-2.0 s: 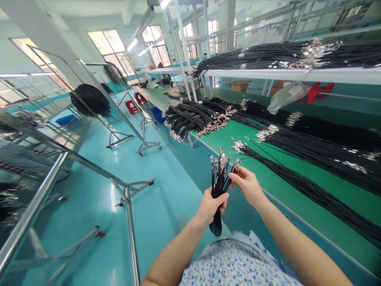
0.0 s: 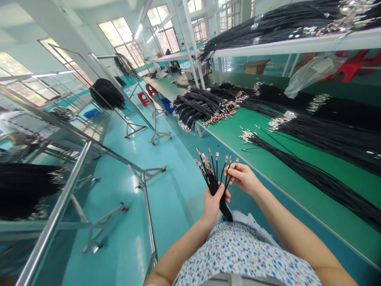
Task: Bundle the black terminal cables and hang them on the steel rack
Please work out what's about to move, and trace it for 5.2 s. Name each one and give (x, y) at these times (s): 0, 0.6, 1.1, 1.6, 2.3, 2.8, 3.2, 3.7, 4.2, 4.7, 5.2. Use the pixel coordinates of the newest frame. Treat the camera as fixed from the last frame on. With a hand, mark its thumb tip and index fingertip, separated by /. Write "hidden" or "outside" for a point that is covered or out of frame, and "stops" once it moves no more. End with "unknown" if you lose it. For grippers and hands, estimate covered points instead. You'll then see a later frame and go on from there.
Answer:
bundle of black terminal cables: (226, 212) (225, 212) (227, 213) (229, 214) (230, 213) (231, 211) (233, 211) (240, 213) (243, 215) (230, 190) (168, 245)
left hand: (224, 183)/(225, 187) (227, 183)/(228, 188) (226, 182)/(227, 188) (229, 185)/(229, 190) (229, 185)/(232, 190) (231, 183)/(232, 190) (229, 182)/(230, 187) (239, 186)/(238, 190) (241, 187)/(240, 192) (210, 149)/(213, 157) unknown
right hand: (228, 170)/(228, 171) (227, 170)/(227, 170) (227, 170)/(226, 170) (229, 168)/(225, 163) (226, 167)/(230, 168) (223, 165)/(225, 166) (228, 164)/(229, 163) (239, 165)/(237, 167) (241, 168)/(239, 169) (231, 201)/(222, 174) (232, 185)/(222, 190)

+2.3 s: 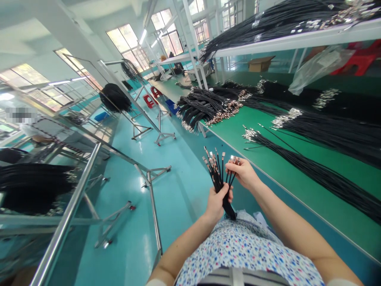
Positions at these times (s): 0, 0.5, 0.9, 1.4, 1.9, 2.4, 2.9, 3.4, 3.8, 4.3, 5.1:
bundle of black terminal cables: (229, 211) (230, 208) (232, 208) (239, 210) (242, 213) (229, 187) (171, 242) (179, 255) (172, 225) (171, 217) (190, 221)
left hand: (229, 182)/(232, 188) (230, 181)/(232, 188) (229, 180)/(230, 185) (238, 184)/(238, 188) (240, 185)/(240, 190) (208, 148)/(211, 155) unknown
right hand: (225, 165)/(229, 166) (222, 163)/(224, 165) (227, 162)/(229, 162) (238, 163)/(236, 165) (239, 165)/(238, 167) (231, 199)/(223, 173) (234, 184)/(224, 189) (186, 168)/(190, 168) (164, 177)/(174, 178) (199, 164)/(198, 163) (203, 164)/(204, 164)

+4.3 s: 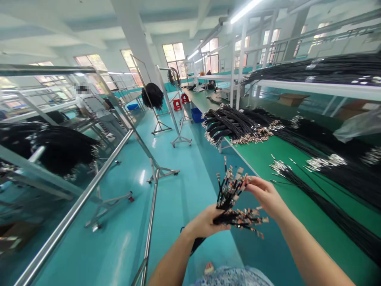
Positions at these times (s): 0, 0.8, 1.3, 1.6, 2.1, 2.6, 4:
bundle of black terminal cables: (205, 234) (228, 249) (231, 253) (230, 258) (237, 261) (238, 259) (233, 260)
left hand: (231, 228)/(236, 219) (235, 231)/(232, 229) (240, 233)/(233, 234) (244, 238)/(235, 238) (246, 243)/(237, 242) (243, 242)/(237, 241) (240, 235)/(235, 234)
right hand: (245, 186)/(241, 184) (252, 188)/(248, 188) (253, 188)/(249, 187) (248, 189)/(246, 188) (251, 191)/(255, 196) (247, 191)/(250, 193) (249, 187)/(241, 185)

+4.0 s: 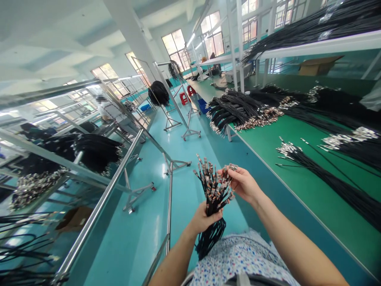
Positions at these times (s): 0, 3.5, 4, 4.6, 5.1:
bundle of black terminal cables: (211, 233) (82, 134) (92, 121) (82, 118) (77, 112)
left hand: (222, 213)/(221, 214) (63, 159)/(70, 159) (88, 156)/(95, 155) (104, 160)/(89, 158) (128, 140)/(131, 142)

